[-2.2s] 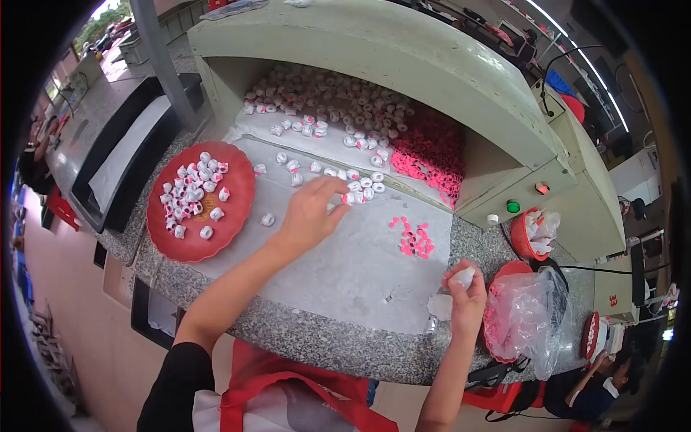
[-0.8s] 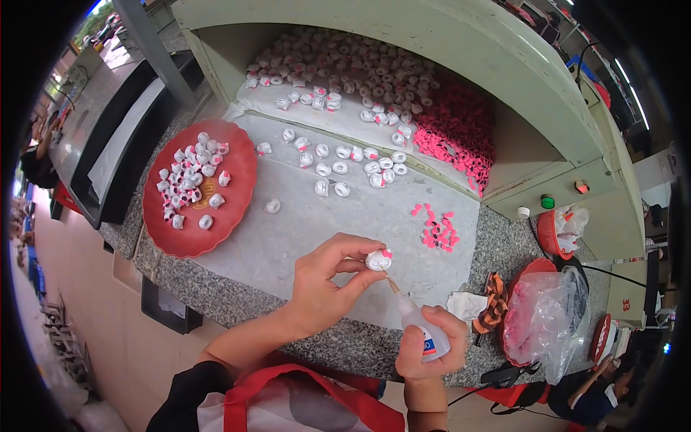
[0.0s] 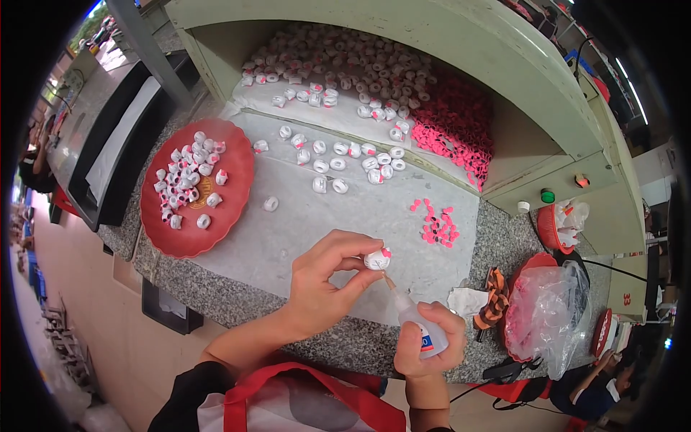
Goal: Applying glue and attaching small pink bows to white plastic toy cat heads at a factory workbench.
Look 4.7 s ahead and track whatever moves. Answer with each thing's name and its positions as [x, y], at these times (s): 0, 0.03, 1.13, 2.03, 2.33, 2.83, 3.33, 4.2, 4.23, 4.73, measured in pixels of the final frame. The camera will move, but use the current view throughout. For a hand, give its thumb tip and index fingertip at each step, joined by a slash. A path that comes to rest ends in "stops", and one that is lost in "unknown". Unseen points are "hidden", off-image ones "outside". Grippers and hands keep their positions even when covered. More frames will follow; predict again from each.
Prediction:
small glue bottle: [422, 329] [423, 329] [420, 333] [423, 334] [427, 336] [425, 337] [450, 312] [456, 273] [453, 275] [432, 284]
small pink bow: hidden hidden hidden hidden hidden hidden hidden [415, 258] [410, 260] [394, 266]
left hand: [372, 271]/[376, 244] [372, 271]/[376, 244] [371, 271]/[379, 245] [375, 274]/[378, 243] [374, 278]/[375, 245] [374, 273]/[377, 244] [372, 273]/[375, 242] [381, 263]/[386, 238] [381, 263]/[387, 239] [380, 272]/[391, 248]
right hand: [406, 325]/[424, 305] [406, 325]/[424, 305] [403, 323]/[423, 307] [406, 324]/[426, 309] [408, 322]/[431, 308] [408, 323]/[425, 309] [438, 309]/[451, 287] [421, 264]/[426, 260] [418, 266]/[422, 261] [400, 270]/[409, 263]

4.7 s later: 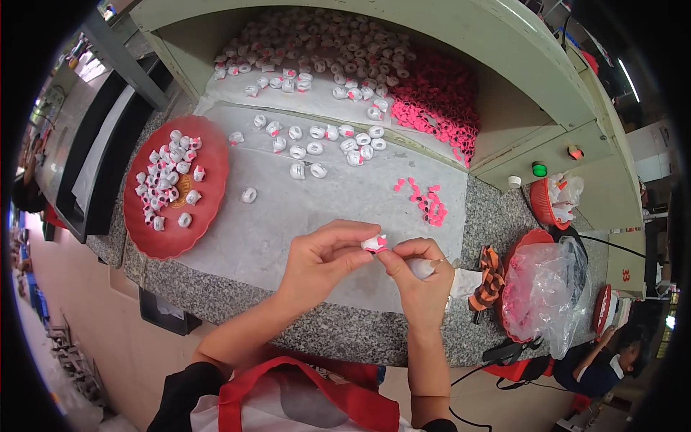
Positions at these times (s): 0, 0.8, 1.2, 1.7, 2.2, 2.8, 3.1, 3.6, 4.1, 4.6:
small glue bottle: [421, 268] [420, 266] [418, 264] [420, 272] [418, 269] [427, 270] [429, 270] [393, 262] [298, 293] [422, 252]
white toy cat head: [374, 244] [376, 249] [374, 244] [374, 249] [374, 252] [380, 251] [386, 264] [352, 255] hidden hidden
white toy cat head: [248, 195] [248, 195] [248, 195] [248, 195] [248, 195] [248, 195] [248, 195] [248, 195] [253, 194] [358, 229]
left hand: [364, 258]/[374, 232] [368, 260]/[381, 240] [368, 255]/[375, 231] [368, 261]/[374, 238] [367, 263]/[376, 240] [366, 249]/[370, 230] [376, 281]/[375, 244] [342, 270]/[344, 250] [246, 204]/[246, 193] [351, 237]/[360, 222]
right hand: [386, 254]/[395, 247] [379, 263]/[386, 245] [380, 257]/[389, 249] [384, 260]/[395, 254] [381, 263]/[387, 252] [387, 259]/[400, 244] [392, 264]/[394, 253] [356, 264]/[366, 252] [294, 294]/[298, 284] [411, 258]/[429, 230]

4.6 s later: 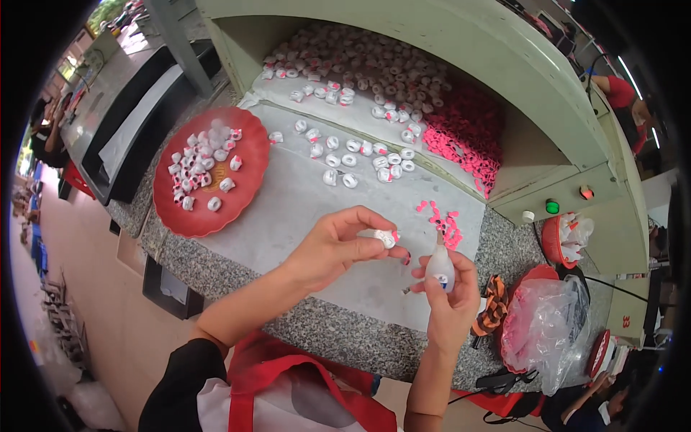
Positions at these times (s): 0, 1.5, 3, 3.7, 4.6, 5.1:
small glue bottle: [439, 270] [428, 321] [457, 277] [453, 285] [432, 291] [432, 291]
white toy cat head: [385, 239] [387, 248] [378, 233] [396, 254] [400, 263] [403, 266]
left hand: [380, 244]/[389, 232] [380, 260]/[385, 234] [372, 249]/[374, 222] [388, 264]/[395, 242] [389, 272]/[402, 251] [388, 273]/[403, 254]
right hand: [429, 274]/[448, 250] [413, 313]/[436, 296] [453, 277]/[448, 269] [417, 271]/[421, 263] [401, 278]/[409, 260] [403, 280]/[409, 265]

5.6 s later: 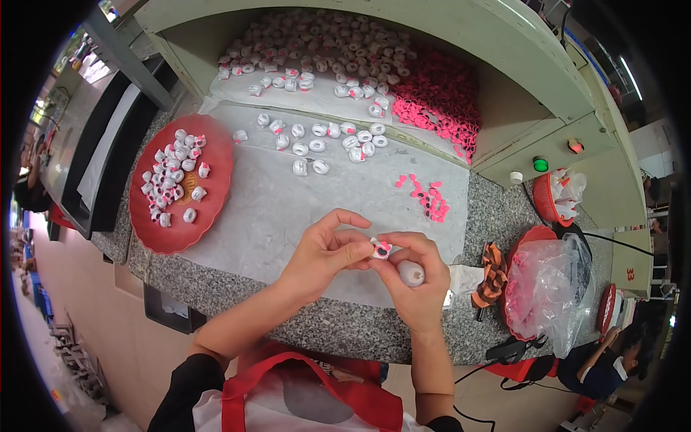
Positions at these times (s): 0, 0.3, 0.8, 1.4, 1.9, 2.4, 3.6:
small glue bottle: [410, 273] [426, 266] [415, 254] [428, 257] [432, 305] [430, 303] [424, 307]
white toy cat head: [380, 248] [383, 257] [214, 176] [194, 182] stops
white toy cat head: [300, 166] [300, 166] [300, 166] [365, 215] [374, 239] stops
left hand: [364, 245]/[367, 224] [369, 271]/[372, 245] [217, 188]/[214, 172] [352, 214]/[367, 197] [368, 256]/[376, 219] [365, 251]/[366, 221] [362, 253]/[368, 224]
right hand: [381, 261]/[391, 238] [388, 262]/[400, 249] [385, 249]/[397, 235] [418, 265]/[428, 244] [421, 301]/[440, 278] [414, 303]/[432, 280] [411, 299]/[428, 281]

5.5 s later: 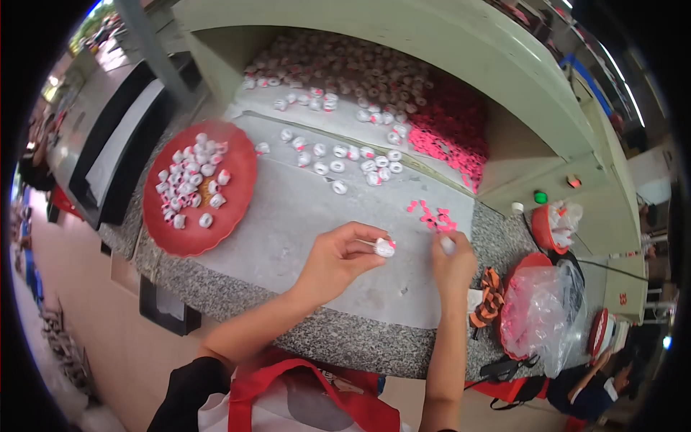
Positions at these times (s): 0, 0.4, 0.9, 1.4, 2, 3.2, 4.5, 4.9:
small glue bottle: [447, 245] [432, 286] [433, 286] [432, 286] [440, 284] [415, 268] [436, 321] [433, 327]
white toy cat head: [384, 247] [393, 255] [397, 265] [397, 265] [402, 270] hidden hidden hidden
white toy cat head: [339, 187] [339, 187] [339, 187] [339, 187] [339, 187] [327, 173] [387, 256] [386, 255]
left hand: [381, 259]/[385, 236] [386, 267]/[392, 245] [390, 275]/[401, 252] [390, 270]/[401, 251] [389, 280]/[393, 254] [327, 197]/[336, 187] [382, 269]/[383, 242] [380, 268]/[383, 240]
right hand: [433, 234]/[443, 233] [400, 276]/[406, 267] [400, 276]/[410, 262] [403, 277]/[409, 264] [402, 277]/[414, 263] [400, 269]/[414, 253] [419, 315]/[440, 297] [416, 317]/[434, 301]

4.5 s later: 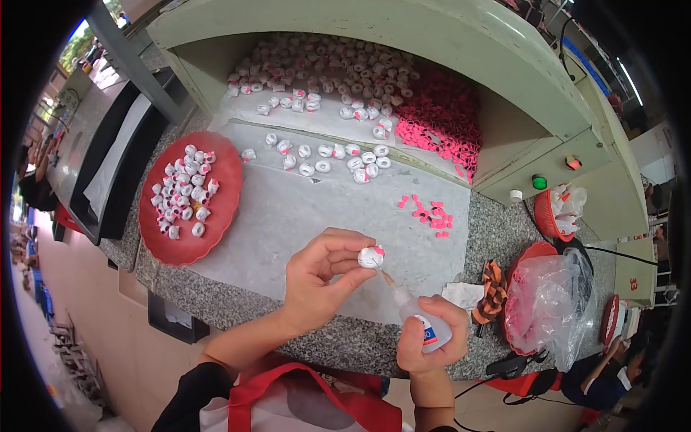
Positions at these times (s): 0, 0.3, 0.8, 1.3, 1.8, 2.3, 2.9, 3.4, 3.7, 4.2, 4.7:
small glue bottle: [424, 324] [421, 330] [425, 327] [430, 327] [429, 331] [439, 203] [372, 234] [449, 265] [462, 271] [458, 275] [429, 283]
white toy cat head: [370, 257] [370, 256] [374, 258] [375, 259] [376, 260] [392, 250] [343, 237] [370, 255] [364, 242] [372, 249] [379, 264]
small pink bow: hidden hidden hidden hidden hidden hidden hidden [405, 256] [429, 254] [426, 249] [381, 271]
right hand: [407, 318]/[428, 298] [403, 320]/[421, 303] [407, 319]/[426, 300] [414, 316]/[434, 299] [410, 322]/[429, 304] [434, 206]/[444, 205] [382, 244]/[385, 239] [412, 263]/[415, 253] [430, 262]/[435, 258] [425, 260]/[427, 244] [393, 272]/[405, 266]

